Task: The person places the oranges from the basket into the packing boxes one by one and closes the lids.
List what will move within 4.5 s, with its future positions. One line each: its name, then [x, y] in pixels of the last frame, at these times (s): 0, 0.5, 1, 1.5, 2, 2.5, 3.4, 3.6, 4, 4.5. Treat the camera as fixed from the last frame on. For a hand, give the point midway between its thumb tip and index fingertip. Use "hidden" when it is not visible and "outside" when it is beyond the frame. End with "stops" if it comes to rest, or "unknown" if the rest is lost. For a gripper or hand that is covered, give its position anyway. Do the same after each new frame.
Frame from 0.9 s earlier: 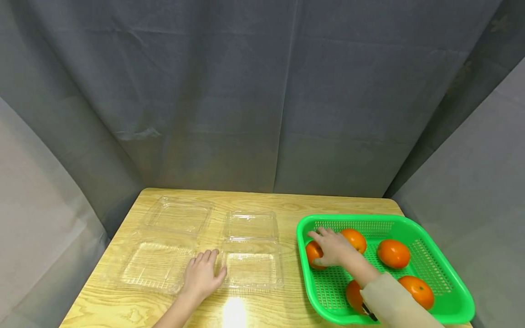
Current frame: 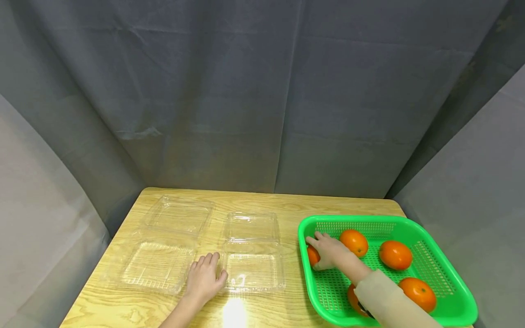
orange: [319, 254] [319, 252] [319, 237] [314, 230] [298, 227] [279, 232] [252, 248] [248, 252] [243, 257] [239, 260]
right hand: [317, 251] [317, 246] [317, 234] [312, 227] [298, 226] [279, 230] [252, 248] [250, 251] [245, 257] [240, 260]

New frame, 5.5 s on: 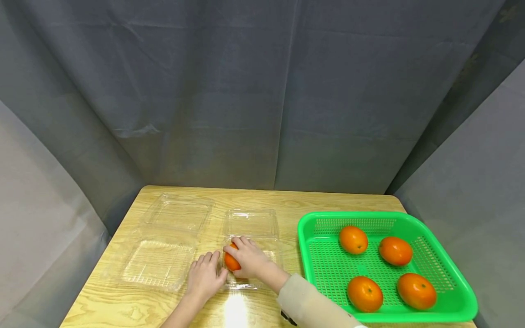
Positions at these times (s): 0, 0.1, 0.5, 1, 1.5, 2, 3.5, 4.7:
right hand: [237, 258] [237, 258] [238, 258] [242, 250] [257, 231] [288, 225] [354, 261] [357, 284]

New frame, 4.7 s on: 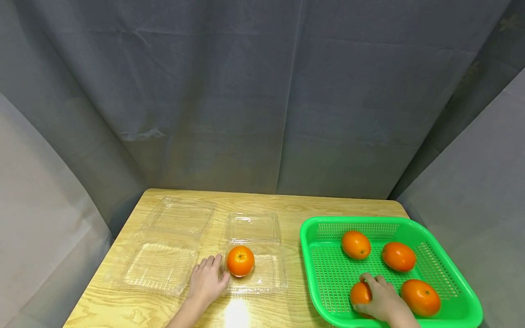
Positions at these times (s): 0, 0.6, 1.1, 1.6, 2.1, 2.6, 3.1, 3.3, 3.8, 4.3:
orange: [366, 298] [366, 297] [364, 291] [357, 274] [341, 257] [319, 247] [298, 248] [290, 250] [276, 258] [269, 266]
right hand: [360, 289] [360, 290] [360, 283] [355, 267] [341, 251] [320, 243] [300, 245] [292, 248] [277, 256] [271, 263]

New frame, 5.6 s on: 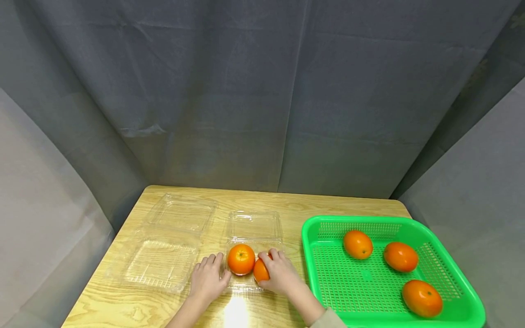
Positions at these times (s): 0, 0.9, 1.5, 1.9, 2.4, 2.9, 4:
right hand: [267, 266] [267, 248] [277, 202] [279, 202] [284, 215] [283, 217] [286, 197]

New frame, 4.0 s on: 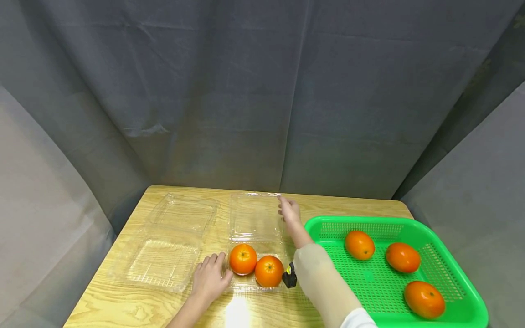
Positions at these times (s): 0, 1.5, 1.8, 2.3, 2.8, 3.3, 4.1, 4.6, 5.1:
clear plastic clamshell box: [257, 245] [257, 251] [257, 253] [257, 255] [257, 258] [257, 262] stops
left hand: [237, 259] [237, 259] [236, 258] [230, 225] [239, 221] [243, 233] [245, 251] [245, 259] [246, 268]
right hand: [288, 197] [293, 212] [293, 216] [294, 221] [294, 226] [291, 235] [286, 254] [280, 263] [276, 272]

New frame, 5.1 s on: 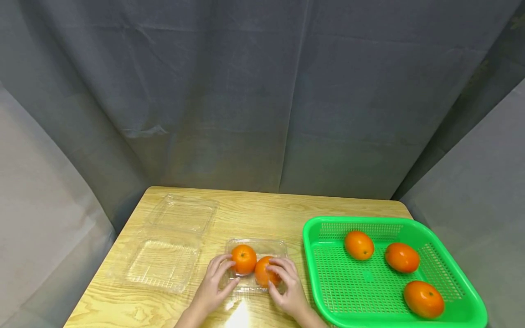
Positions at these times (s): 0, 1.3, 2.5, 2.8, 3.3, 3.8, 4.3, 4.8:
left hand: [246, 268] [238, 271] [234, 281] stops
right hand: [275, 272] [288, 272] [294, 281] stops

